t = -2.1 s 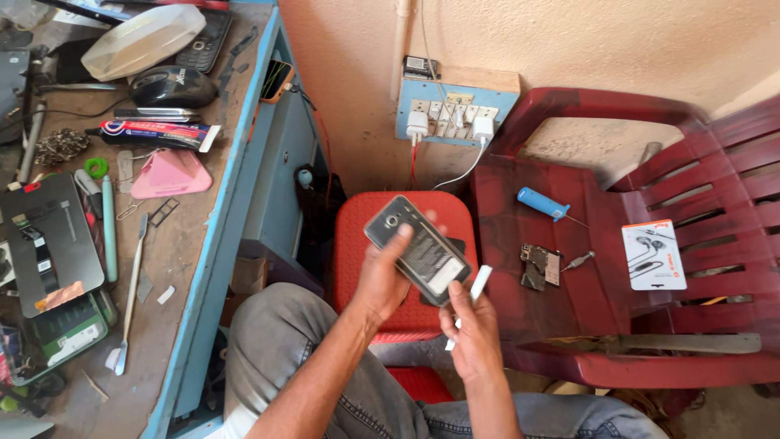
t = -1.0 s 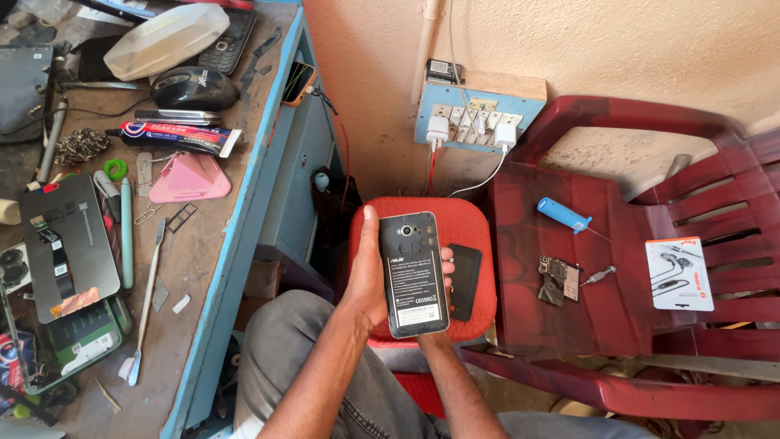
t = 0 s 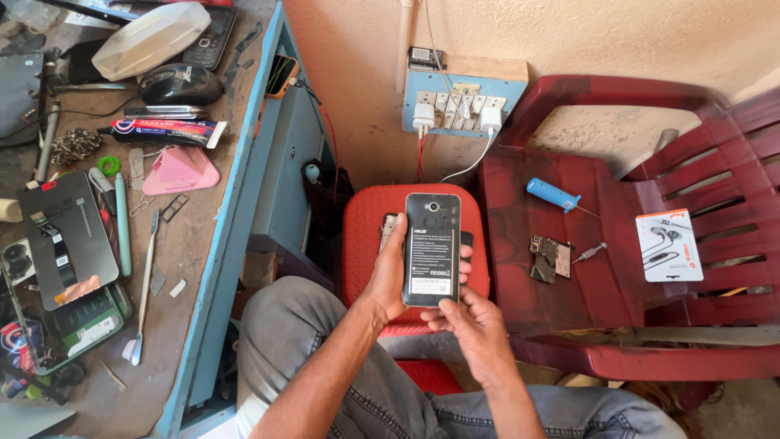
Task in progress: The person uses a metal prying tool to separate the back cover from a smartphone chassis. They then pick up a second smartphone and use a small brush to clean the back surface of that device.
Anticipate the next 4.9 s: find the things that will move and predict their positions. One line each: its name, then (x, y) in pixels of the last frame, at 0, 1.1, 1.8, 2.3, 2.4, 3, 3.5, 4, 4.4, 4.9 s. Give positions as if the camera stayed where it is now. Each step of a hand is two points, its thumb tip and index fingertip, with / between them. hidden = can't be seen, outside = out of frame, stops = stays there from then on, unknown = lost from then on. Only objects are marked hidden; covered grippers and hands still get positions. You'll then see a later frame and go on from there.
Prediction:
small silver screwdriver: (590, 252) (598, 275) (490, 296) (464, 304) (464, 305) (457, 295) (451, 296) (452, 295) (447, 295) (455, 272)
left hand: (398, 214)/(459, 230) (402, 224)/(453, 237) (408, 223)/(459, 246) (410, 226)/(454, 243) (410, 224)/(455, 243) (411, 225)/(450, 242) (413, 225)/(451, 244) (412, 223)/(451, 245) (412, 225)/(446, 237) (416, 225)/(452, 248)
right hand: (444, 299)/(433, 291) (594, 262)/(602, 261) (479, 296)/(492, 282) (453, 301)/(464, 291) (452, 300)/(463, 291) (451, 295)/(449, 281) (446, 292)/(446, 280) (442, 293)/(440, 275) (443, 289)/(440, 280) (447, 274)/(448, 258)

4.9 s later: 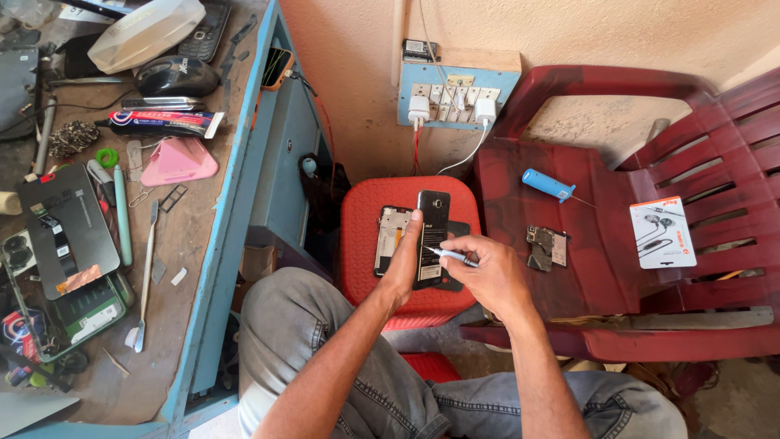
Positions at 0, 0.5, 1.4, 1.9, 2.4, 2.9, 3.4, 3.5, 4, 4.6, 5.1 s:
small silver screwdriver: (451, 255) (445, 254) (446, 254) (445, 255) (448, 255) (452, 238) stops
left hand: (412, 213)/(448, 235) (414, 213)/(447, 236) (416, 214)/(447, 239) (416, 215)/(446, 237) (408, 215)/(442, 226) (409, 214)/(447, 234) (427, 224)/(447, 235) (434, 237)/(444, 233) (435, 249)/(443, 236) stops
right hand: (443, 260)/(444, 244) (438, 252)/(439, 238) (442, 251)/(445, 250) (442, 249)/(443, 245) (436, 257)/(445, 247) (451, 241)/(452, 238) (446, 234)/(451, 221) (450, 232)/(453, 219) (448, 234)/(455, 218) (451, 231)/(453, 225) (448, 234)/(458, 224)

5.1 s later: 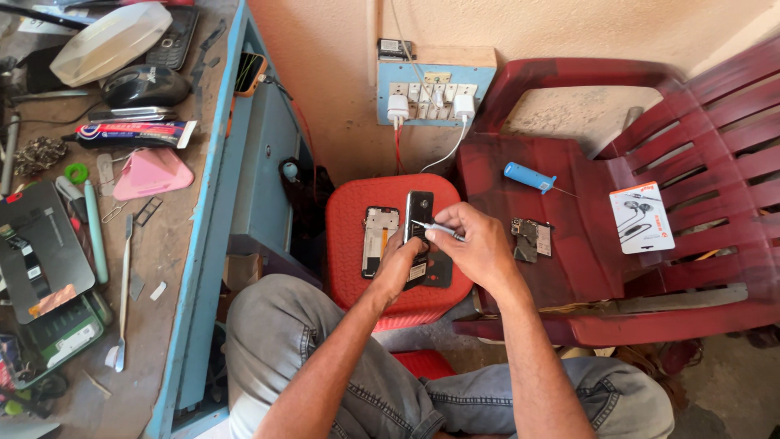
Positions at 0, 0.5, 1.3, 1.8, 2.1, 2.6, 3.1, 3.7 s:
small silver screwdriver: (439, 229) (440, 228) (440, 230) (449, 215) stops
left hand: (421, 242)/(430, 232) (422, 243)/(430, 233) (422, 244)/(430, 236) (422, 245)/(439, 236) stops
right hand: (430, 230)/(440, 220) (432, 232)/(439, 220) (431, 235)/(441, 224) (442, 220)/(446, 210) (444, 217)/(448, 205) (444, 215)/(449, 199) stops

